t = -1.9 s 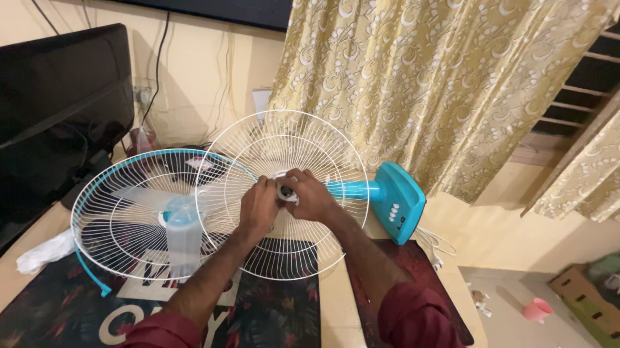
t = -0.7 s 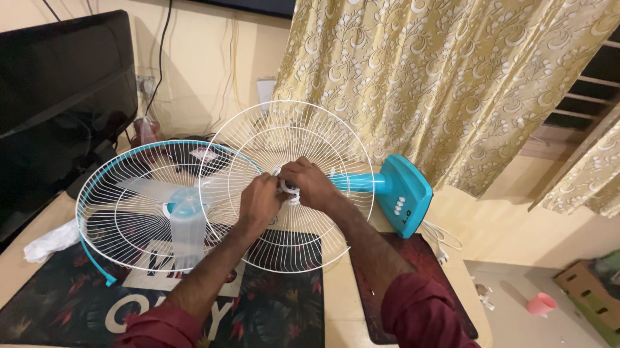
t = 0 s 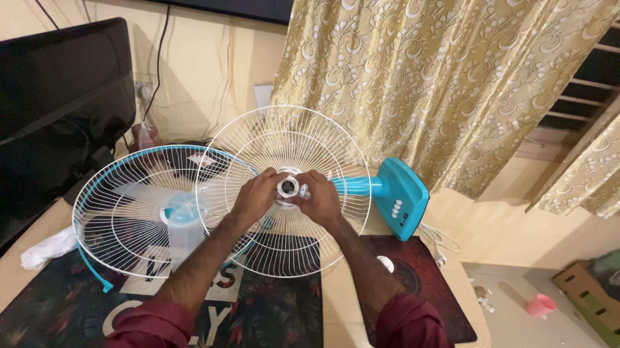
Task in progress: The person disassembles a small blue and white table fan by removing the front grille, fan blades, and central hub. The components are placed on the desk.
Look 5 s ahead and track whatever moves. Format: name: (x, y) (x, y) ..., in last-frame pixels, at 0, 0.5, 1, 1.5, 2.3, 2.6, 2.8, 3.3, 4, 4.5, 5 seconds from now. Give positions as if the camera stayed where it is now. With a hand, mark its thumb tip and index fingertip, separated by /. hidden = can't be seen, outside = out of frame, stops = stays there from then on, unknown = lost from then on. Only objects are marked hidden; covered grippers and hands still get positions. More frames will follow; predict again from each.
left hand: (278, 194)/(287, 175) (292, 197)/(281, 191) (276, 194)/(290, 176) (285, 199)/(278, 180) (279, 188)/(289, 165) (279, 186)/(292, 175) (277, 192)/(281, 176) (293, 204)/(275, 186) (284, 204)/(283, 179) (293, 203)/(278, 194) (279, 186)/(292, 170)
right hand: (288, 201)/(295, 181) (299, 193)/(292, 175) (281, 206)/(298, 180) (295, 200)/(288, 177) (287, 203)/(297, 178) (284, 197)/(299, 179) (288, 198)/(292, 175) (296, 197)/(287, 172) (288, 200)/(294, 179) (302, 187)/(298, 180) (284, 202)/(299, 185)

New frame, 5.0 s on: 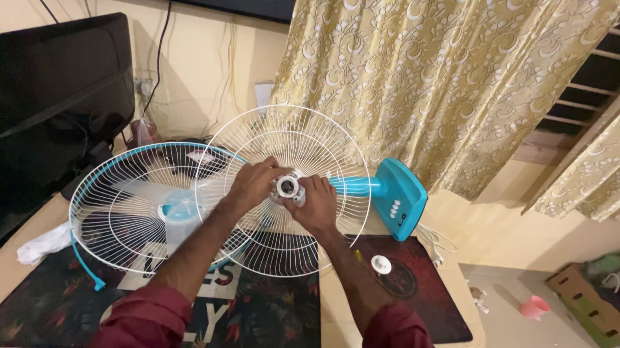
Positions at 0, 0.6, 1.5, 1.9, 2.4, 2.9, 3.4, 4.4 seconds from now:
left hand: (279, 184)/(292, 168) (288, 197)/(281, 181) (276, 191)/(287, 174) (284, 196)/(278, 186) (286, 195)/(276, 183) (283, 188)/(294, 175) (290, 200)/(275, 185) (276, 186)/(285, 172)
right hand: (283, 200)/(299, 183) (298, 197)/(292, 175) (281, 199)/(296, 180) (294, 198)/(287, 173) (296, 200)/(300, 176) (281, 195)/(299, 182) (296, 203)/(287, 176) (281, 203)/(289, 176)

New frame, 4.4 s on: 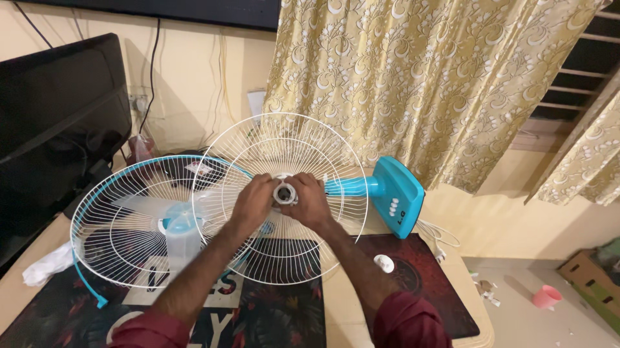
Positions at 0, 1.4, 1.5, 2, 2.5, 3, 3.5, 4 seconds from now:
left hand: (272, 194)/(280, 179) (288, 209)/(272, 194) (289, 210)/(271, 195) (293, 211)/(276, 191) (291, 210)/(276, 193) (295, 209)/(280, 190) (294, 206)/(278, 187) (287, 215)/(274, 188)
right hand: (277, 210)/(283, 183) (288, 211)/(278, 178) (291, 209)/(275, 175) (296, 206)/(280, 184) (330, 189)/(344, 166) (351, 201)/(343, 204) (353, 193)/(346, 196) (352, 191)/(346, 195)

